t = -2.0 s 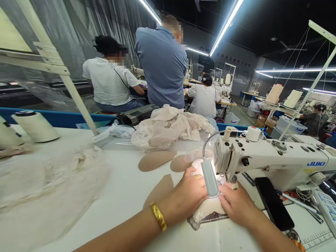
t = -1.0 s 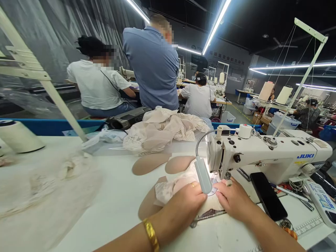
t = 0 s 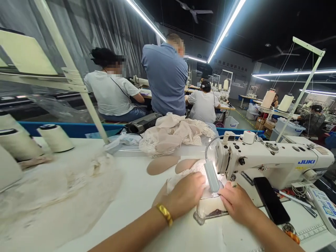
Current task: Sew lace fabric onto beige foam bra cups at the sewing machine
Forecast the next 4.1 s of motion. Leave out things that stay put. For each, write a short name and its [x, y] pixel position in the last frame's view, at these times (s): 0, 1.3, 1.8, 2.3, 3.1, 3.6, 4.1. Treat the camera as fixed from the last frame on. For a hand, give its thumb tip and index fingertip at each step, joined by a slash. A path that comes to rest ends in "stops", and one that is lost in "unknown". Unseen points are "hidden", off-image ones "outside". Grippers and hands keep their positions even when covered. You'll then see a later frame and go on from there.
sheer cream lace piece: hidden hidden [74, 192] [101, 188] outside outside outside
metal thread snips: [247, 178] [247, 178] [247, 178] [247, 178] [247, 178] [243, 172] [205, 228]
left hand: [204, 186]/[200, 192] outside/[120, 250] [106, 192]/[99, 190] [140, 203]/[145, 210] [118, 218]/[136, 181] [151, 231]/[162, 228] outside/[204, 225]

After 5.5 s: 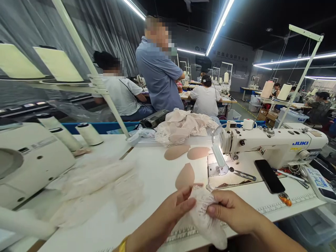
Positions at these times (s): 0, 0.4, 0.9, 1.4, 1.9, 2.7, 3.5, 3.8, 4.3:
sheer cream lace piece: [206, 216] [201, 218] [198, 207] [199, 208] [198, 236] [192, 169] [193, 176] [193, 176] [205, 171]
beige teardrop foam cup: [176, 151] [176, 151] [179, 151] [186, 179] [202, 207] [198, 170] hidden hidden hidden
left hand: [199, 201]/[205, 194] [203, 196]/[199, 205] [182, 155]/[182, 153] [188, 175]/[184, 184] [213, 236]/[221, 188] [201, 192]/[201, 198] [210, 183]/[214, 189] [211, 184]/[216, 188] [216, 174]/[219, 179]
right hand: [207, 207]/[208, 214] [211, 190]/[212, 200] [209, 180]/[213, 189] [217, 175]/[212, 186] [210, 211]/[211, 215] [218, 184]/[212, 189] [225, 185]/[218, 191] [226, 185]/[219, 190] [228, 179]/[221, 180]

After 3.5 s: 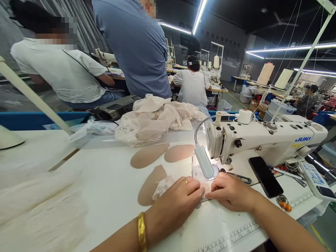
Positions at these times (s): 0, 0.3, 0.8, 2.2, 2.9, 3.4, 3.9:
sheer cream lace piece: [172, 186] [172, 186] [189, 177] [185, 217] [186, 232] [191, 227] [217, 227]
beige teardrop foam cup: hidden hidden hidden [186, 232] outside [197, 249] [212, 238]
left hand: [196, 194]/[202, 201] [197, 194]/[204, 198] [203, 181]/[207, 186] [181, 229]/[191, 214] [187, 220]/[190, 204] [193, 216]/[195, 204] outside
right hand: [216, 193]/[207, 203] [217, 193]/[207, 201] [219, 183]/[211, 185] [195, 233]/[204, 190] [211, 234]/[215, 192] [209, 234]/[217, 192] [217, 206]/[210, 214]

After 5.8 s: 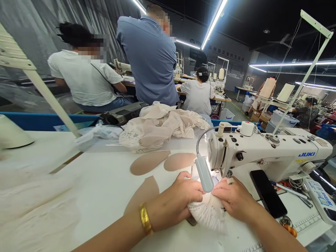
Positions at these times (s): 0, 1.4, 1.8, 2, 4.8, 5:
sheer cream lace piece: [207, 206] [209, 199] [209, 197] [209, 197] [202, 184] [193, 174]
left hand: [187, 203]/[189, 210] [201, 201]/[208, 199] [195, 210]/[204, 211] [195, 202]/[199, 211] [200, 186]/[203, 196] [199, 204]/[201, 206]
right hand: [221, 195]/[212, 201] [226, 191]/[217, 189] [223, 194]/[215, 199] [226, 192]/[220, 198] [223, 194]/[214, 197] [223, 213]/[211, 216]

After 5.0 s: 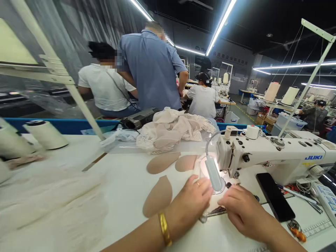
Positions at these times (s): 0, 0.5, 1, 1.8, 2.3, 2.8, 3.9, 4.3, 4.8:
sheer cream lace piece: [87, 213] outside outside outside [194, 242] [194, 240] [202, 198] [208, 194] [210, 194]
metal thread snips: [218, 209] [250, 197] stops
left hand: [209, 203]/[211, 204] outside/[84, 249] outside outside [197, 176]/[196, 166] unknown

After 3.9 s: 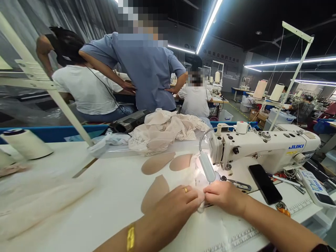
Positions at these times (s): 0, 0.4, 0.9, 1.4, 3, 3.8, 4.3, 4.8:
sheer cream lace piece: [196, 193] [202, 188] [204, 188] [206, 186] [184, 225] [192, 222] [198, 220] [216, 222]
beige teardrop foam cup: hidden hidden hidden hidden [191, 224] [203, 220] [205, 217] [213, 221]
left hand: [186, 206]/[193, 213] [191, 195]/[201, 203] [202, 193]/[202, 202] [206, 187]/[207, 191] unknown
right hand: [207, 196]/[208, 204] [219, 190]/[212, 196] [220, 190]/[209, 193] [222, 189]/[217, 194] [197, 232]/[198, 215] [209, 221]/[214, 192] [206, 222]/[217, 190] [215, 201]/[210, 212]

